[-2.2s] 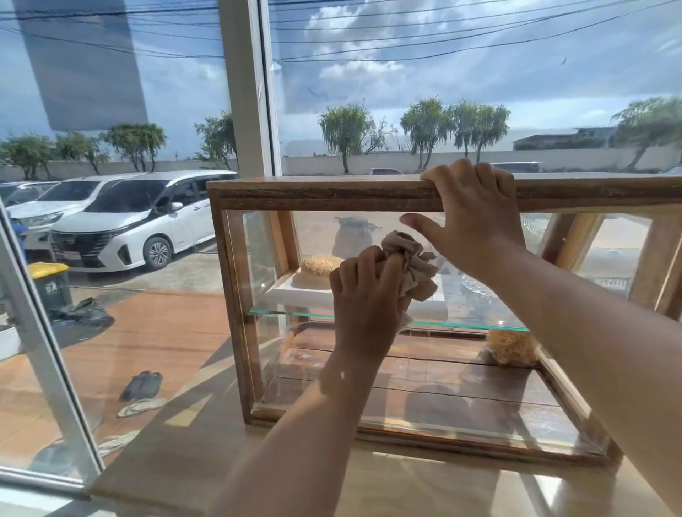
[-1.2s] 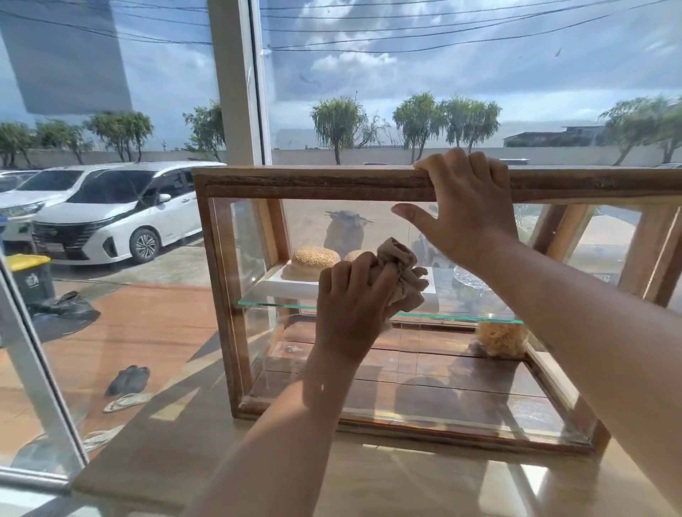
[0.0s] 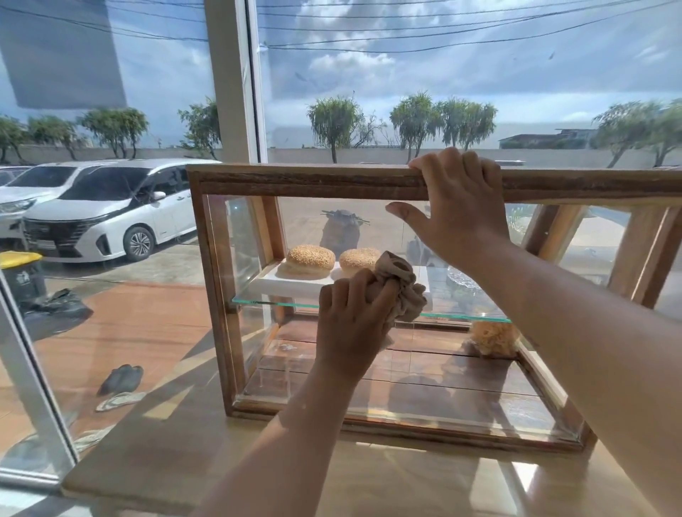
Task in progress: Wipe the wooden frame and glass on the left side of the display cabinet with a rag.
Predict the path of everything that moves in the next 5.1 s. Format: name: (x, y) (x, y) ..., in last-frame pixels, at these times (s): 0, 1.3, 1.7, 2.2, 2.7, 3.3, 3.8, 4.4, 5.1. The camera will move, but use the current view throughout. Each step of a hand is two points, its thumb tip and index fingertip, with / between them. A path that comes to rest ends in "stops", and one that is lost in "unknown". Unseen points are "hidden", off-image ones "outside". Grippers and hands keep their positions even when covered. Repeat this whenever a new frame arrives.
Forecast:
beige cloth rag: (400, 288) (390, 359) (397, 308) (389, 294) (393, 288) (256, 320) (397, 338) (264, 370) (274, 366)
left hand: (384, 299)/(388, 277) (376, 359)/(381, 351) (386, 319)/(384, 296) (382, 303)/(372, 284) (394, 295)/(381, 276) (264, 330)/(239, 322) (384, 361)/(387, 335) (257, 368)/(236, 358) (271, 374)/(253, 356)

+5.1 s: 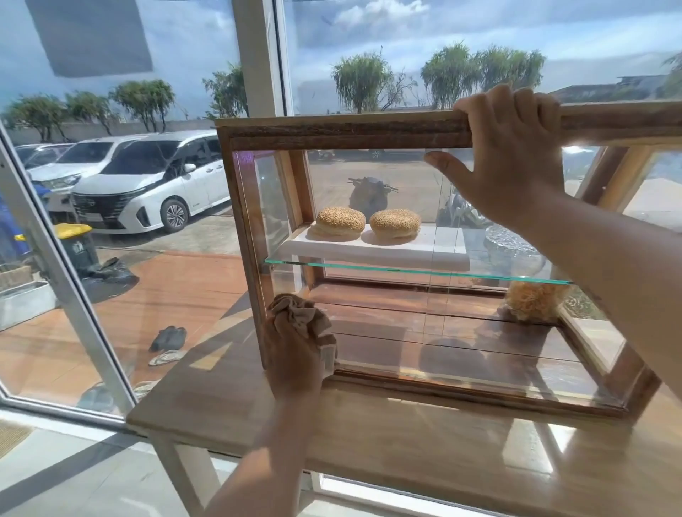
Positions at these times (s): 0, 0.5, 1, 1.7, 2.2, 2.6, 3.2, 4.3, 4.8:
beige cloth rag: (307, 325) (356, 374) (361, 382) (312, 380) (282, 271) (295, 243) (295, 235) (313, 172) (340, 362)
left hand: (304, 332)/(286, 315) (345, 381)/(346, 358) (345, 388)/(346, 377) (299, 371)/(298, 357) (267, 253)/(266, 233) (286, 233)/(268, 210) (279, 222)/(264, 199) (301, 159)/(277, 152) (344, 350)/(336, 342)

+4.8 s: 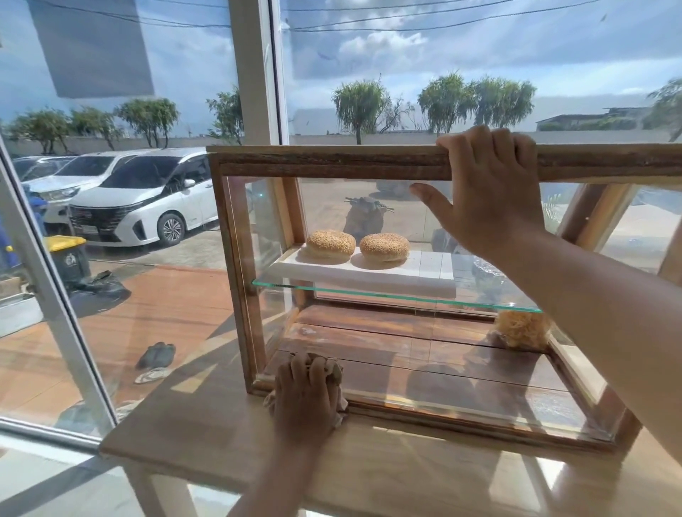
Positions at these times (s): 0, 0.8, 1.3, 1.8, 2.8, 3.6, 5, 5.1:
beige cloth rag: (325, 389) (359, 366) (395, 222) (404, 338) (413, 234) (346, 358) (400, 346) (404, 357)
left hand: (330, 376)/(321, 367) (382, 373)/(383, 361) (380, 190)/(361, 185) (405, 328)/(399, 317) (397, 211)/(384, 196) (335, 346)/(338, 321) (392, 315)/(377, 317) (394, 317)/(371, 322)
right hand: (417, 179)/(451, 145) (415, 180)/(448, 146) (413, 180)/(446, 148) (415, 181)/(446, 149) (416, 181)/(446, 149) (416, 180)/(450, 148) (445, 222)/(461, 165) (450, 261)/(475, 229)

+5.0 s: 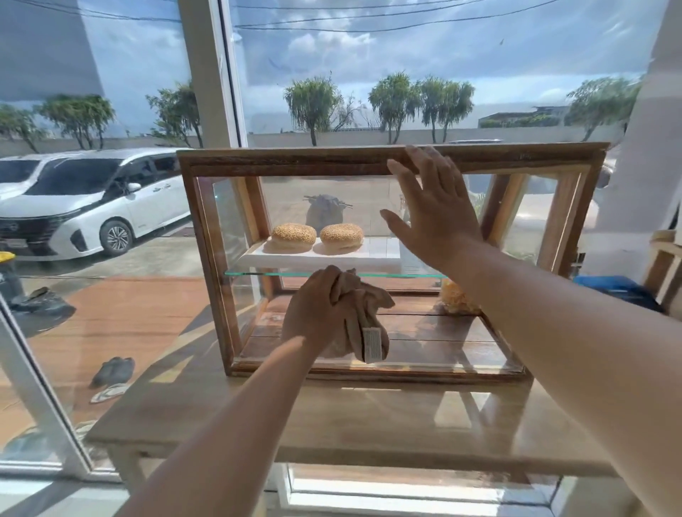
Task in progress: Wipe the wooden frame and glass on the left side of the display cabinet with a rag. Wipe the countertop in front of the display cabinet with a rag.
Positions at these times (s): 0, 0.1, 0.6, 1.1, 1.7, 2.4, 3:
beige cloth rag: (358, 314) (362, 324) (389, 409) (384, 417) (402, 419) (504, 426) (581, 416)
left hand: (351, 291)/(338, 292) (353, 293)/(333, 298) (382, 368)/(363, 379) (365, 380)/(343, 368) (395, 427)/(385, 384) (500, 437)/(480, 396) (586, 438)/(555, 395)
right hand: (386, 211)/(395, 165) (392, 242)/(409, 215) (425, 395)/(421, 396) (420, 380)/(419, 374) (415, 408)/(411, 381) (511, 422)/(501, 393) (587, 410)/(571, 385)

